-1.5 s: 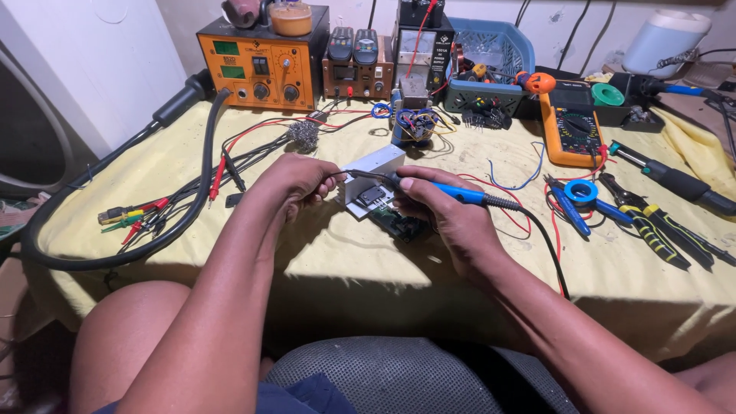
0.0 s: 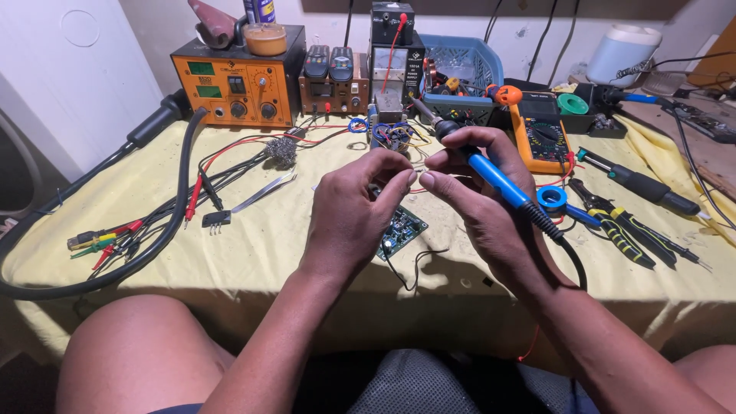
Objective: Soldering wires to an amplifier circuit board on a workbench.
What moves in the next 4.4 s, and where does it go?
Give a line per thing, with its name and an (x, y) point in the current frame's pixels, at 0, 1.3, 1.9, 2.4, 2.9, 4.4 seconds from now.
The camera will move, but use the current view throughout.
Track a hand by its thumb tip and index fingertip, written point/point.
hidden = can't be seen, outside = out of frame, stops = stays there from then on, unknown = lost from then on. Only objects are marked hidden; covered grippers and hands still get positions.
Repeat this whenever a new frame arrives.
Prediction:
blue-handled soldering iron: (489, 173) (531, 245) stops
thin black wire: (391, 267) (421, 245) stops
left hand: (407, 169)/(413, 165) (386, 182)/(383, 204) (385, 182)/(382, 204) (385, 180)/(386, 199) stops
right hand: (416, 176)/(444, 139) (477, 220)/(447, 202) (475, 220)/(446, 202) (475, 221)/(447, 202) (480, 215)/(451, 195) (476, 215)/(448, 196)

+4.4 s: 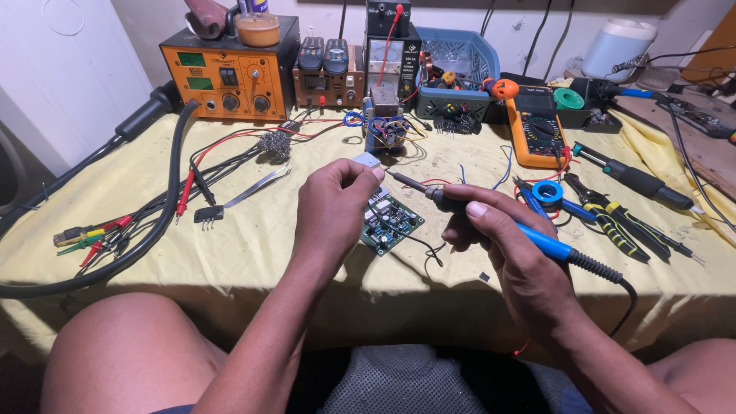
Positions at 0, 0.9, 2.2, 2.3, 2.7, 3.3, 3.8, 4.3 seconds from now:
blue-handled soldering iron: (527, 235) (535, 230) (596, 211) (595, 210) (618, 224) (611, 223) (619, 216) (686, 147)
thin black wire: (413, 239) (411, 241) (432, 214) (429, 198) (413, 254) (394, 261) (392, 270) (371, 281)
left hand: (378, 168)/(378, 189) (384, 179)/(381, 198) (371, 153)/(378, 180) (368, 148)/(378, 171) (342, 161)/(349, 176) (347, 187)/(358, 201) (368, 183)/(375, 193) (347, 166)/(353, 191)
right hand: (474, 208)/(445, 190) (485, 199)/(462, 182) (553, 188)/(551, 156) (550, 183)/(551, 153) (572, 194)/(571, 168) (567, 199)/(562, 173) (576, 193)/(573, 162) (649, 120)/(644, 94)

